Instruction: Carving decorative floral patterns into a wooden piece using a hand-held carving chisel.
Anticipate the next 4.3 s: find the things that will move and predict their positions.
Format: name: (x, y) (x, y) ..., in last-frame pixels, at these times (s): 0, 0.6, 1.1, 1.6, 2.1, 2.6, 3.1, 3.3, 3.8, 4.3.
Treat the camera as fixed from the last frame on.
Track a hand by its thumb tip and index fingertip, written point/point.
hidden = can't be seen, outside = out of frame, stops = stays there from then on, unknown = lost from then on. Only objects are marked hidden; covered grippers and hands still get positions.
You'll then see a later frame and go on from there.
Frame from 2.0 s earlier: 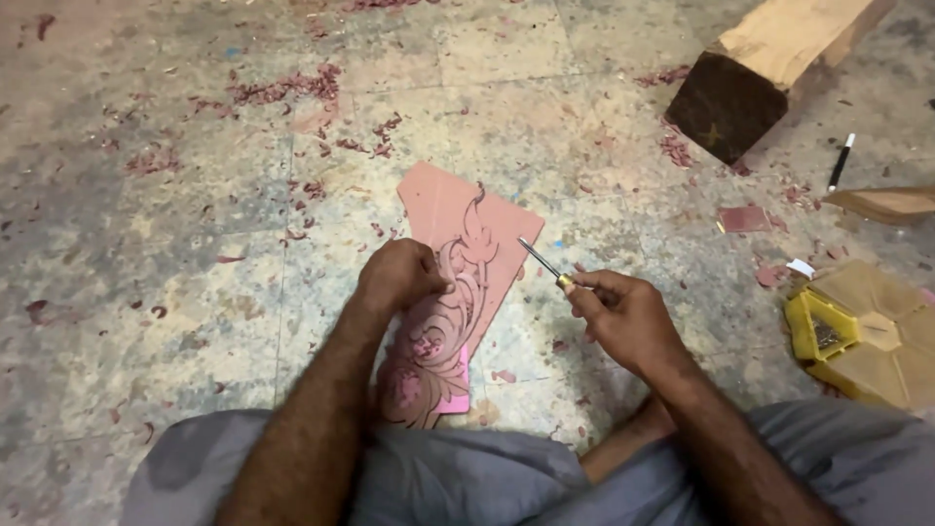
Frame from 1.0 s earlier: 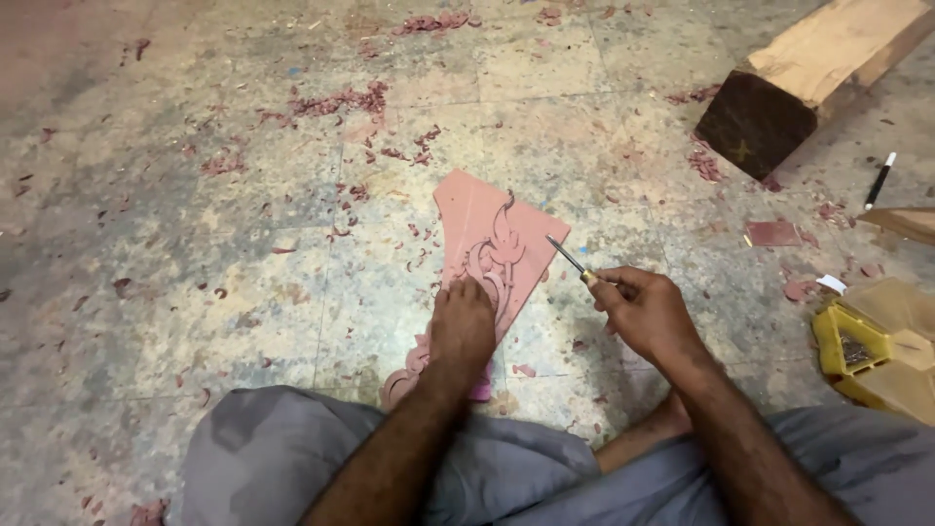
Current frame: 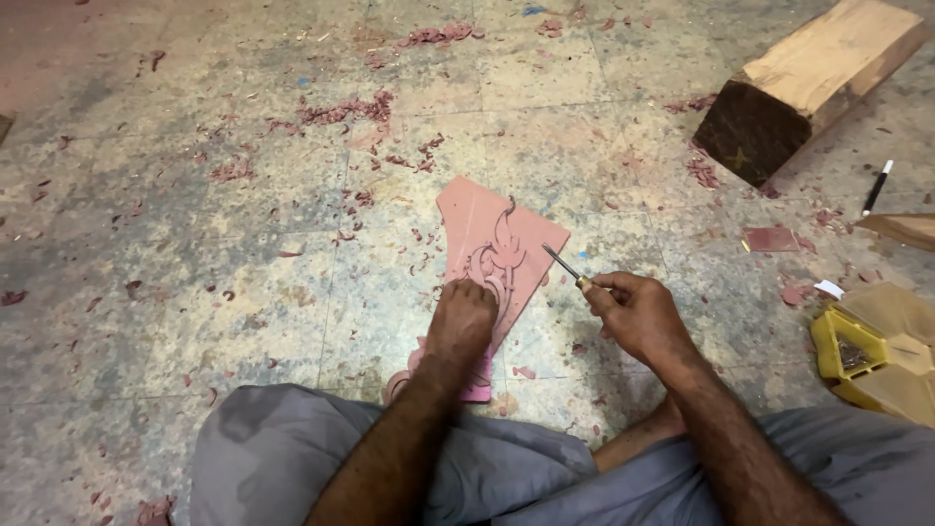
black-handled carving chisel: (581, 282) (581, 281) (580, 284) (554, 288) (522, 313) (524, 318) (519, 315) (520, 312) (512, 311) (538, 280)
left hand: (482, 311)/(483, 302) (482, 305)/(483, 299) (479, 313)/(479, 302) (470, 284)/(458, 282) (458, 281)/(457, 281) (491, 297)/(427, 246) (489, 297)/(430, 243) (490, 297)/(430, 245) (486, 294)/(429, 245) (468, 283)/(435, 245)
right hand: (588, 291)/(592, 285) (587, 291)/(593, 284) (585, 293)/(591, 285) (557, 300)/(559, 293) (528, 326)/(529, 316) (526, 327)/(530, 322) (521, 324)/(524, 319) (523, 322)/(525, 311) (519, 322)/(517, 307) (541, 293)/(542, 288)

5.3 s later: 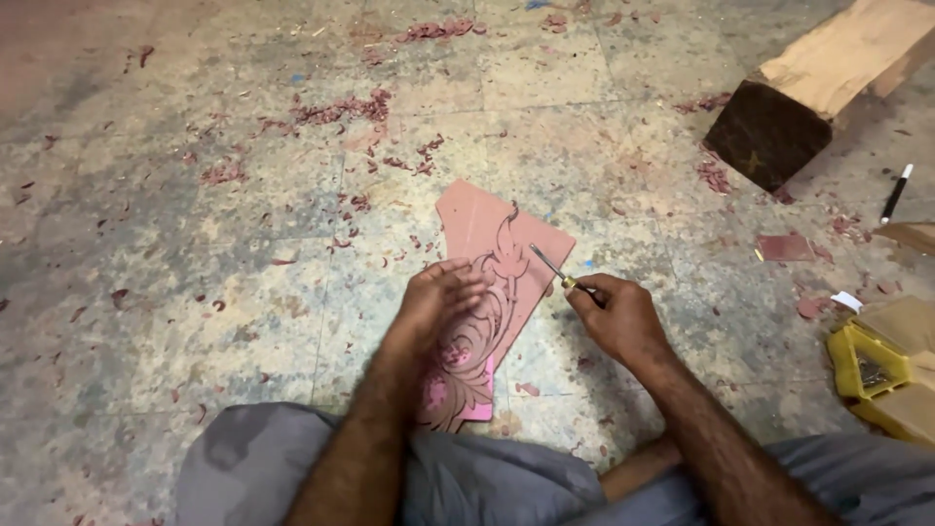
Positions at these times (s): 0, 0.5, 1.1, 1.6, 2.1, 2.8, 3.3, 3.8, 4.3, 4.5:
pink carved wooden panel: (453, 371) (453, 371) (458, 352) (464, 313) (461, 284) (441, 234) (438, 191) (462, 179) (511, 153) (526, 163)
black-handled carving chisel: (568, 282) (566, 283) (577, 272) (582, 269) (573, 261) (563, 270) (556, 267) (560, 259) (627, 258) (680, 256)
left hand: (460, 275)/(470, 263) (391, 279)/(386, 256) (481, 415)/(438, 344) (491, 357)/(448, 306) (462, 380)/(396, 306) (461, 305)/(379, 260) (461, 282)/(397, 249) (500, 297)/(438, 245) (572, 238)/(502, 207) (541, 225)/(539, 231)
right hand: (570, 294)/(576, 288) (569, 296)/(578, 287) (579, 286)/(586, 277) (585, 282)/(590, 273) (574, 274)/(580, 266) (565, 282)/(572, 273) (558, 280)/(564, 270) (562, 270)/(568, 261) (598, 270)/(587, 286) (645, 283)/(648, 300)

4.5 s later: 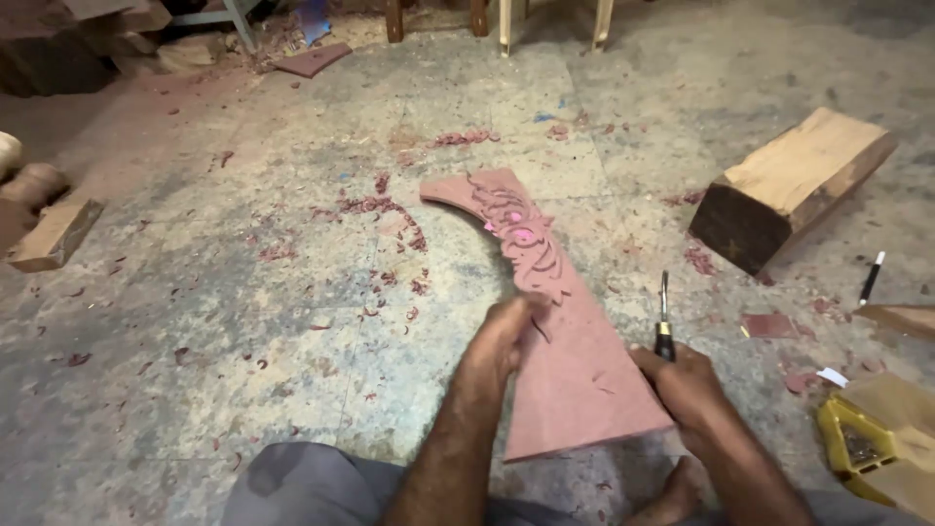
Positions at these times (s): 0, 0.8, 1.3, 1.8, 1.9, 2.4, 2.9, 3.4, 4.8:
pink carved wooden panel: (527, 245) (586, 390) (514, 257) (546, 392) (531, 391) (405, 306) (259, 339) (326, 309) (363, 409)
black-handled carving chisel: (663, 327) (729, 309) (772, 297) (721, 331) (710, 338) (653, 376) (505, 475) (498, 349) (704, 389)
left hand: (541, 298)/(540, 304) (656, 372)/(657, 374) (582, 319)/(595, 321) (552, 353)/(548, 345) (542, 354)/(536, 346) (478, 393)/(481, 387) (363, 397)/(354, 402) (330, 337)/(343, 341) (426, 409)/(393, 402)

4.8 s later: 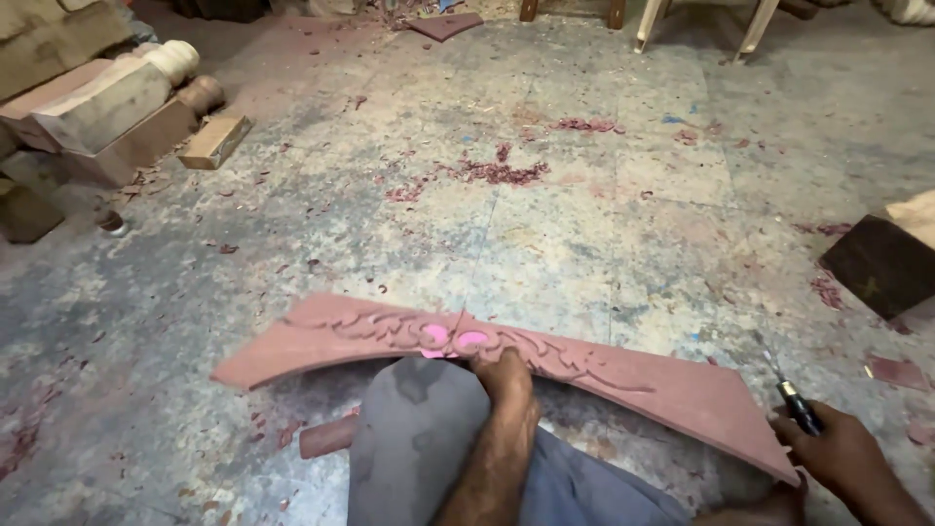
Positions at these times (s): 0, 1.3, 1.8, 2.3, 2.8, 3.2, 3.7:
pink carved wooden panel: (459, 338) (532, 333) (528, 328) (537, 330) (629, 337) (647, 337) (651, 336)
black-handled carving chisel: (787, 389) (816, 390) (737, 380) (681, 371) (699, 362) (693, 359) (678, 355)
left hand: (517, 347)/(485, 337) (591, 351)/(597, 361) (463, 292)/(449, 305) (400, 325)/(389, 336) (469, 344)/(458, 343) (512, 336)/(501, 308) (560, 373)/(557, 307)
right hand: (775, 422)/(786, 426) (809, 425)/(823, 434) (727, 407)/(726, 404) (672, 401)/(679, 403) (683, 386)/(690, 393) (676, 384)/(679, 388) (659, 377)/(660, 379)

